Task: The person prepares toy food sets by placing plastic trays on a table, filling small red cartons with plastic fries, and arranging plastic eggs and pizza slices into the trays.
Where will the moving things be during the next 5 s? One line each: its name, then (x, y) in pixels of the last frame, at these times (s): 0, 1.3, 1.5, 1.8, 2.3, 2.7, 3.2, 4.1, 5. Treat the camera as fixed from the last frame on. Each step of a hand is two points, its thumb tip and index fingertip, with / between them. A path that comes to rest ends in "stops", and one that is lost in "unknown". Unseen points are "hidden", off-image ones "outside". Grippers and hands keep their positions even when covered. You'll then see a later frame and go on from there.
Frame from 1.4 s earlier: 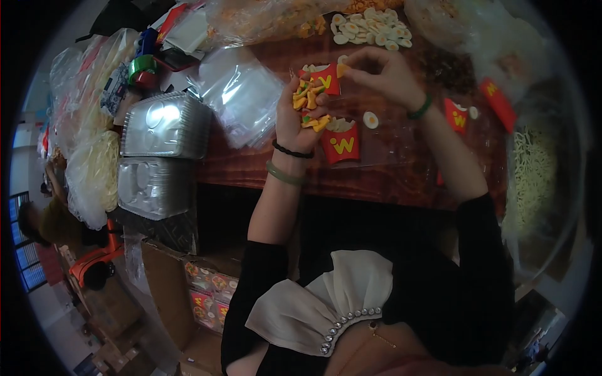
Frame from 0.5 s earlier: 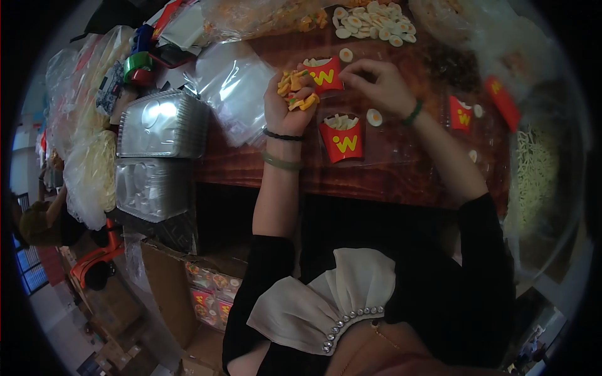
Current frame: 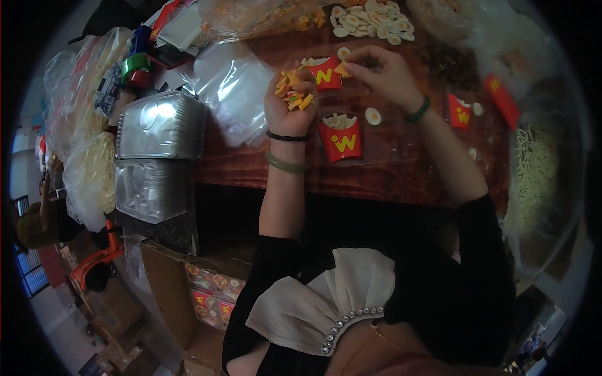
handful of toy pizza slices: (293, 89) (286, 89) (282, 88) (283, 88) (286, 87) (286, 87) (290, 87) (322, 87) (317, 105)
toy pizza slice: hidden (352, 74) (359, 79) (357, 84) (356, 87) (359, 81) stops
toy pizza slice: hidden (337, 117) (337, 117) (337, 117) (337, 117) (337, 119) (366, 80) stops
toy pizza slice: hidden hidden hidden hidden hidden hidden hidden (347, 67) (359, 65)
left hand: (276, 69)/(286, 63) (274, 71)/(285, 63) (269, 73)/(279, 64) (269, 74)/(279, 64) (270, 73)/(280, 63) (273, 73)/(282, 64) (276, 72)/(285, 63) (307, 70)/(323, 59) (304, 85)/(321, 72)
right hand: (348, 68)/(348, 62) (361, 78)/(358, 74) (366, 75)/(361, 71) (364, 79)/(361, 74) (363, 85)/(363, 78) (344, 117)/(347, 110) (373, 80)/(371, 72) (358, 70)/(354, 63) (368, 67)/(362, 61)

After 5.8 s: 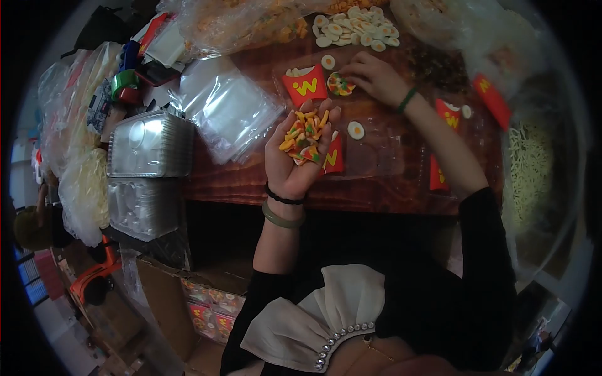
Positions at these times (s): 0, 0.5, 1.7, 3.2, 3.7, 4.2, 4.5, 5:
handful of toy pizza slices: (305, 136) (343, 195) (366, 195) hidden hidden (361, 184) stops
toy pizza slice: hidden (362, 180) (375, 150) (364, 138) stops
left hand: (291, 118)/(309, 103) (331, 171)/(351, 159) (360, 176)/(376, 165) unknown
right hand: (350, 79)/(345, 71) (376, 157)/(370, 128) (381, 155)/(383, 146) (380, 143)/(379, 136) (377, 146)/(380, 140) (378, 138)/(378, 130) (380, 142)/(377, 136) (379, 174)/(378, 167)

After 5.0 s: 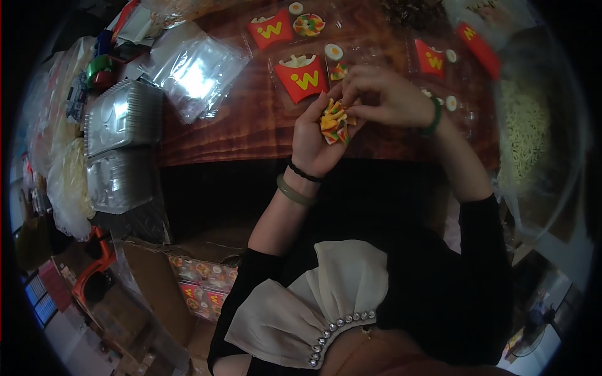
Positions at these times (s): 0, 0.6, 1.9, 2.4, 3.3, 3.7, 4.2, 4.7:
handful of toy pizza slices: (336, 122) (341, 128) (376, 140) (344, 130) (330, 126) stops
toy pizza slice: (345, 109) (344, 95) (392, 107) (357, 86) (337, 79) stops
toy pizza slice: hidden hidden hidden hidden hidden (346, 108) (352, 106) (357, 92)
left hand: (320, 94)/(344, 84) (335, 98)/(348, 92) (376, 110)/(391, 105) (339, 100)/(356, 95) (317, 100)/(337, 89) (312, 98)/(337, 88) (314, 97)/(340, 87) (320, 98)/(342, 88)
right hand: (353, 107)/(351, 101) (353, 95)/(347, 85) (418, 117)/(412, 105) (369, 89)/(364, 82) (345, 85)/(342, 77) (347, 90)/(343, 82) (362, 100)/(356, 95) (366, 94)/(358, 86)

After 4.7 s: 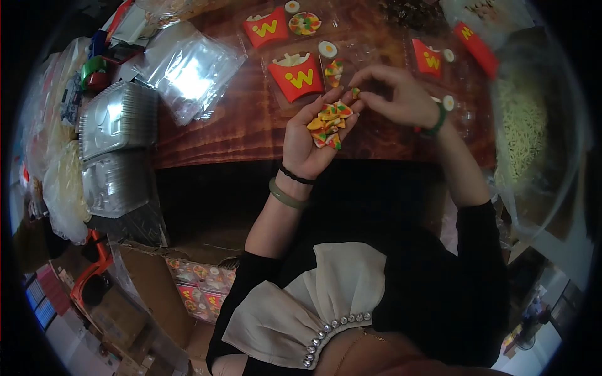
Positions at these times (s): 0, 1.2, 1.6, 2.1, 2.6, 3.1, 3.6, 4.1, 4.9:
toy pizza slice: (355, 92) (363, 75) (349, 82) (355, 83) (351, 79) (350, 76) (349, 77) (351, 77) (354, 78)
toy pizza slice: hidden hidden hidden hidden hidden hidden hidden (346, 101) (350, 68)
right hand: (364, 94)/(356, 86) (365, 77)/(362, 71) (355, 75)/(353, 69) (365, 79)/(361, 74) (352, 68)/(352, 63) (352, 68)/(356, 64) (353, 69)/(356, 64) (359, 98)/(352, 88) (355, 67)/(354, 60)

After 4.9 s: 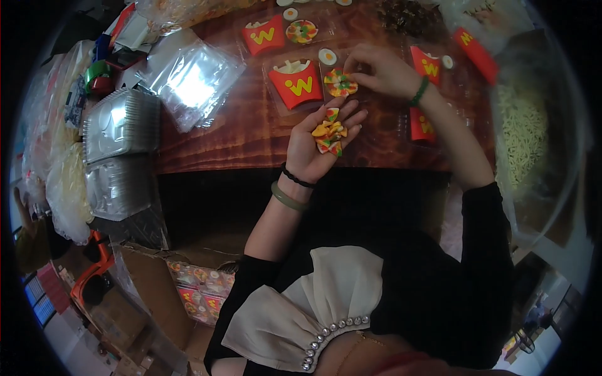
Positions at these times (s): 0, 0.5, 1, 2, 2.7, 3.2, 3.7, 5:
handful of toy pizza slices: (329, 133) (332, 128) (331, 127) (341, 126) (415, 94) (416, 94) (407, 81) (411, 80)
toy pizza slice: (347, 77) (349, 74) (349, 70) (412, 52) (449, 75) (456, 78) (445, 75) (454, 74)
left hand: (322, 106)/(342, 96) (326, 103)/(343, 93) (325, 102)/(343, 93) (338, 102)/(356, 92) (418, 71)/(432, 73) (419, 70)/(437, 74) (409, 59)/(423, 62) (417, 62)/(427, 62)
right hand: (352, 76)/(351, 68) (355, 81)/(351, 67) (353, 75)/(352, 64) (420, 62)/(420, 55) (454, 76)/(456, 73) (461, 80)/(460, 77) (449, 80)/(450, 75) (457, 82)/(454, 78)

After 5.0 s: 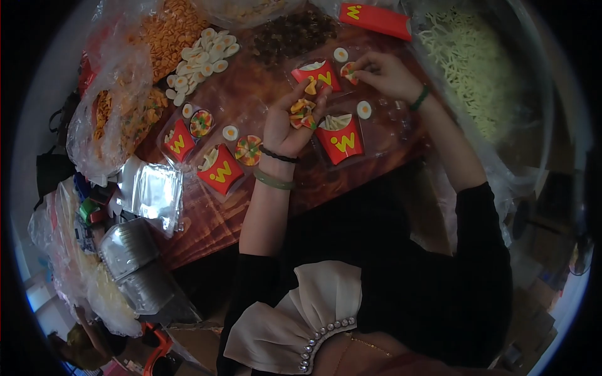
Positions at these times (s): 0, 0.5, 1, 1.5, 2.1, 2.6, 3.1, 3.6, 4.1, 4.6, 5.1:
handful of toy pizza slices: (303, 110) (304, 112) (305, 114) (318, 118) (308, 116) (329, 112) (326, 113) (336, 111) (341, 117) (345, 133) (347, 160)
toy pizza slice: (311, 86) (312, 88) (313, 89) (328, 89) (353, 78) stops
toy pizza slice: hidden hidden hidden hidden hidden (338, 96) (359, 80) stops
toy pizza slice: hidden hidden hidden hidden hidden hidden hidden (341, 96) (347, 89) (358, 71) (356, 70)
left hand: (297, 90)/(311, 79) (298, 92)/(312, 81) (298, 92)/(313, 81) (311, 93)/(332, 85) (299, 92)/(318, 85) (317, 86)/(341, 81) (317, 85)/(341, 81) (321, 82)/(348, 77) (338, 88)/(355, 85) (342, 106)/(358, 98) (344, 134)/(362, 124)
right hand: (358, 73)/(355, 69) (352, 77)/(346, 74) (357, 86)/(353, 81) (341, 87)/(335, 83) (360, 77)/(358, 72) (348, 98)/(346, 94) (363, 74)/(360, 70) (350, 96)/(343, 91) (359, 85)/(353, 79) (364, 70)/(365, 64) (361, 76)/(362, 67)

